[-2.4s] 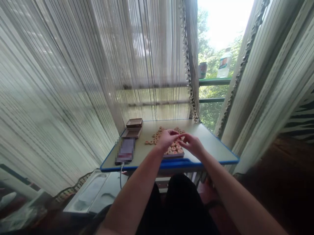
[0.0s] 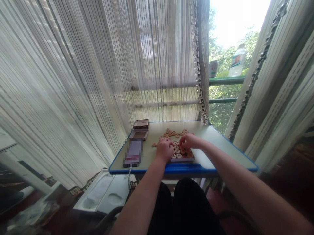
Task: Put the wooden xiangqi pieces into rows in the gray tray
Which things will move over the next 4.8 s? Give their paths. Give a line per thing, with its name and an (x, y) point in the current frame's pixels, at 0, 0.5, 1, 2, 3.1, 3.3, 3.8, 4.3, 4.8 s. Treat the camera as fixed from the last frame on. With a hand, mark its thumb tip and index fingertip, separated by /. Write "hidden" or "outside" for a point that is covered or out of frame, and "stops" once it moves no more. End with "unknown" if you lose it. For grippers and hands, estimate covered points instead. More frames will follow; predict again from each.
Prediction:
left hand: (170, 145)/(174, 146) (166, 142)/(170, 143) (167, 137)/(170, 135) (180, 130)/(181, 130) (186, 127)/(186, 127) (187, 129)/(187, 127) (181, 130)/(182, 130) (184, 130)/(184, 130) (183, 127)/(184, 127)
right hand: (182, 145)/(180, 145) (183, 145)/(182, 145) (188, 133)/(185, 131) (193, 132)/(190, 132) (186, 130)/(184, 128) (187, 130)/(186, 130) (190, 130)/(188, 127) (188, 128)/(187, 130) (190, 125)/(187, 127)

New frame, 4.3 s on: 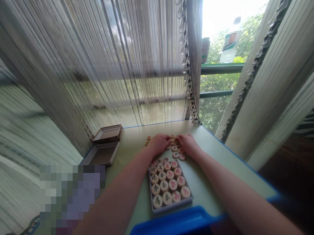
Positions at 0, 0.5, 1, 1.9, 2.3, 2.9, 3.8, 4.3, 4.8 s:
round wooden xiangqi piece: (177, 138) (178, 137) (177, 135) (177, 137) (177, 138) (176, 137) (168, 154) (181, 180) (182, 197)
round wooden xiangqi piece: hidden hidden hidden hidden hidden (171, 137) (162, 153) (169, 157) (170, 198)
left hand: (173, 141)/(172, 140) (172, 138)/(172, 136) (177, 137)/(176, 137) (178, 140)/(178, 141) (177, 137)/(176, 138) (176, 137)/(175, 137) (169, 154)/(169, 154) (171, 155)/(172, 157) (171, 196)/(174, 192)
right hand: (178, 137)/(176, 139) (180, 134)/(177, 135) (180, 135)/(178, 133) (178, 140)/(176, 136) (177, 141)/(176, 137) (176, 141)/(176, 137) (170, 159)/(168, 153) (184, 186)/(180, 176) (183, 207)/(180, 198)

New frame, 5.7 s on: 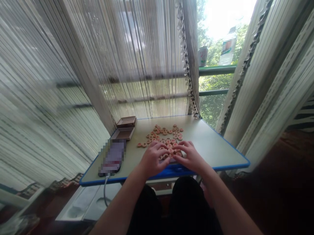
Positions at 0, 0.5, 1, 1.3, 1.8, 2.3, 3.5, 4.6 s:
left hand: (169, 158)/(172, 154) (168, 155)/(171, 151) (169, 152)/(170, 147) (169, 150)/(170, 147) (164, 148)/(166, 145) (165, 147)/(167, 148) (167, 155)/(169, 157) (167, 162)/(162, 140)
right hand: (174, 156)/(172, 149) (173, 156)/(171, 151) (172, 151)/(171, 145) (172, 151)/(170, 148) (172, 151)/(171, 146) (172, 151)/(170, 146) (174, 153)/(172, 151) (182, 146)/(178, 144)

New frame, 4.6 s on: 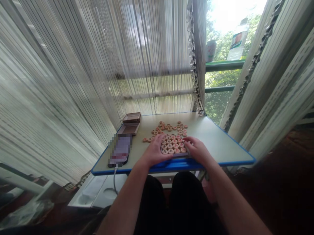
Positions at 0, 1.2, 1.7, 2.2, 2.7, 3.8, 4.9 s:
left hand: (172, 156)/(167, 135) (172, 155)/(166, 137) (172, 155)/(167, 137) (159, 141)/(161, 136) (156, 141)/(160, 139) (169, 157)/(163, 134) (98, 118)/(110, 118)
right hand: (186, 142)/(183, 140) (182, 143)/(180, 143) (182, 143)/(180, 144) (184, 141)/(181, 140) (184, 139)/(181, 139) (184, 140)/(181, 140) (129, 118)/(129, 119)

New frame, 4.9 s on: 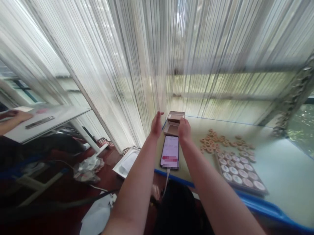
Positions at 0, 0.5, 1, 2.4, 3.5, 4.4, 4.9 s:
printed cardboard box lid: (176, 116) (175, 115) (177, 115) (269, 146) (245, 154) (240, 159) (235, 160)
left hand: (158, 113)/(165, 113) (164, 112)/(169, 114) (167, 113)/(170, 116) (243, 155)/(235, 149) (238, 154)/(237, 148) (232, 156)/(229, 149) (230, 160)/(232, 153)
right hand: (183, 118)/(180, 117) (183, 113)/(189, 111) (183, 114)/(185, 113) (306, 176)/(297, 153) (282, 176)/(266, 164) (271, 177)/(258, 170) (266, 175)/(254, 176)

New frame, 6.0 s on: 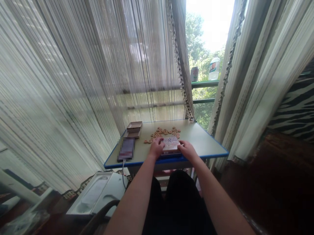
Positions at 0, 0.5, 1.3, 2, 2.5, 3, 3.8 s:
gray tray of xiangqi pieces: (171, 151) (170, 150) (191, 143) (193, 121) (186, 117) (185, 114) (184, 114)
printed cardboard box lid: (170, 145) (169, 146) (187, 144) (190, 126) (184, 122) (183, 119) (182, 119)
left hand: (162, 144)/(163, 139) (162, 144)/(164, 142) (183, 144)/(183, 144) (192, 132)/(191, 132) (183, 122)/(182, 124) (180, 121)/(180, 121) (179, 119)/(178, 120)
right hand: (179, 144)/(178, 141) (177, 145)/(176, 142) (191, 144)/(188, 143) (195, 128)/(193, 129) (185, 122)/(185, 122) stops

